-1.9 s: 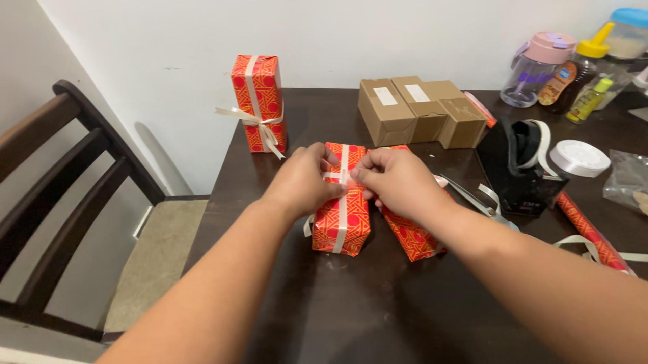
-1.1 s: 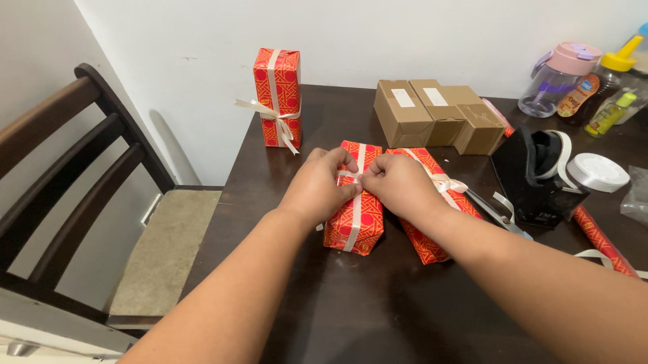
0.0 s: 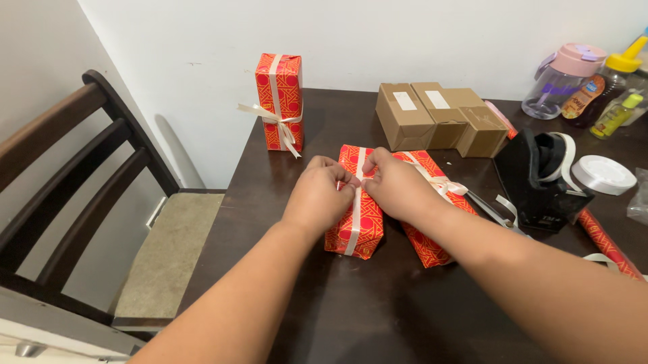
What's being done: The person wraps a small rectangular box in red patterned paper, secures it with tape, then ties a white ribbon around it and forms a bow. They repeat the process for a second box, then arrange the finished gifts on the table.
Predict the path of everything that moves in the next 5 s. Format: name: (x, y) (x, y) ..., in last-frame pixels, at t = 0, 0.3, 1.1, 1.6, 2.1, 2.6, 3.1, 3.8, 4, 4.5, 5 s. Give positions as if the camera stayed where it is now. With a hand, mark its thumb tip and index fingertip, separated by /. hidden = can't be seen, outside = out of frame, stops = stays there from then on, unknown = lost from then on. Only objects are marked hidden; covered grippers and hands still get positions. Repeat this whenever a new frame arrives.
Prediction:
red patterned gift box with white bow: (355, 203) (355, 203) (358, 191) (359, 184) (371, 198) (367, 191) (382, 187) (381, 185) (391, 182) (407, 169) (408, 169)
red patterned gift box with white bow: (433, 210) (433, 210) (433, 210) (433, 210) (433, 210) (433, 210) (433, 210) (451, 198) (473, 181) (514, 174) (504, 175)
left hand: (353, 186)/(349, 185) (360, 198)/(349, 176) (386, 180)/(342, 155) (395, 144)/(348, 156) (388, 197)/(359, 135) (382, 185)/(343, 113) (372, 198)/(329, 132) (380, 202)/(355, 137) (388, 193)/(369, 137) (405, 176)/(384, 127) (406, 176)/(383, 125)
right hand: (365, 184)/(370, 171) (379, 171)/(381, 162) (402, 228)/(396, 156) (376, 225)/(390, 145) (430, 188)/(426, 142) (454, 169)/(456, 165) (405, 149)/(417, 138) (421, 155)/(434, 139) (448, 142)/(481, 113) (467, 163)/(529, 121) (475, 134)/(520, 99)

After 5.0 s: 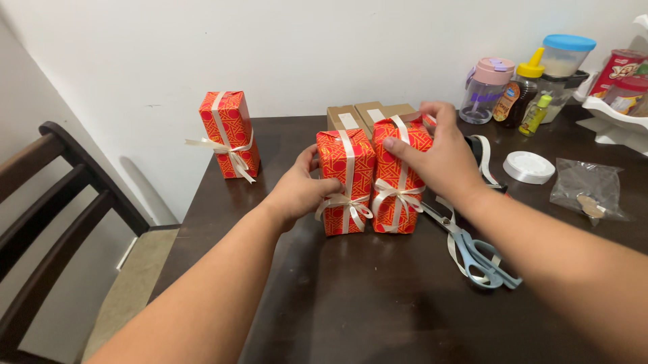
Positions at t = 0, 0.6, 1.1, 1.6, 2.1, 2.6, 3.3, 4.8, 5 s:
red patterned gift box with white bow: (345, 182) (348, 183) (346, 190) (344, 206) (343, 223) (347, 225) (355, 230) stops
red patterned gift box with white bow: (399, 176) (400, 177) (401, 182) (397, 207) (395, 223) (400, 222) (404, 230) stops
red patterned gift box with white bow: (230, 135) (230, 135) (230, 135) (230, 135) (230, 135) (230, 135) (230, 135) (242, 137) (250, 154)
left hand: (340, 188)/(321, 146) (343, 188)/(320, 137) (342, 165)/(330, 153) (333, 172)/(332, 191) (330, 187)/(332, 209) (332, 193)/(331, 207) (295, 169)/(281, 170) (239, 144)/(224, 119) (244, 148)/(234, 130)
right hand: (390, 144)/(425, 112) (394, 137)/(386, 123) (390, 144)/(387, 128) (384, 151)/(378, 159) (381, 173)/(376, 181) (382, 168)/(376, 176) (354, 158)/(353, 152) (268, 150)/(262, 114) (269, 151)/(258, 130)

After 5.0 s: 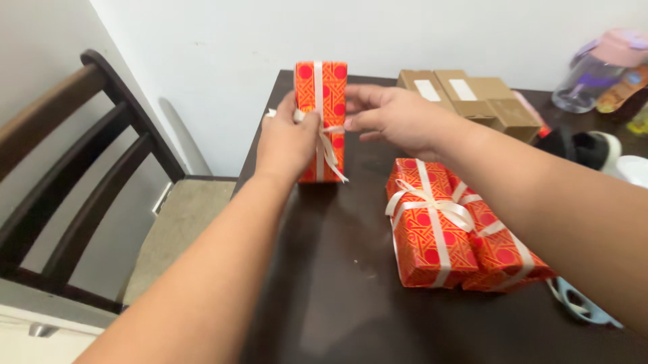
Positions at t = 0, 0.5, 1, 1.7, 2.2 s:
red patterned gift box with white bow: (320, 122) (351, 205) (362, 229) stops
left hand: (314, 114)/(301, 89) (341, 179)/(323, 170) (355, 199)/(334, 179) (358, 207)/(335, 169) (371, 182)/(356, 145)
right hand: (349, 123)/(333, 94) (376, 176)/(366, 158) (386, 199)/(375, 179) (391, 213)/(380, 186) (445, 192)/(422, 166)

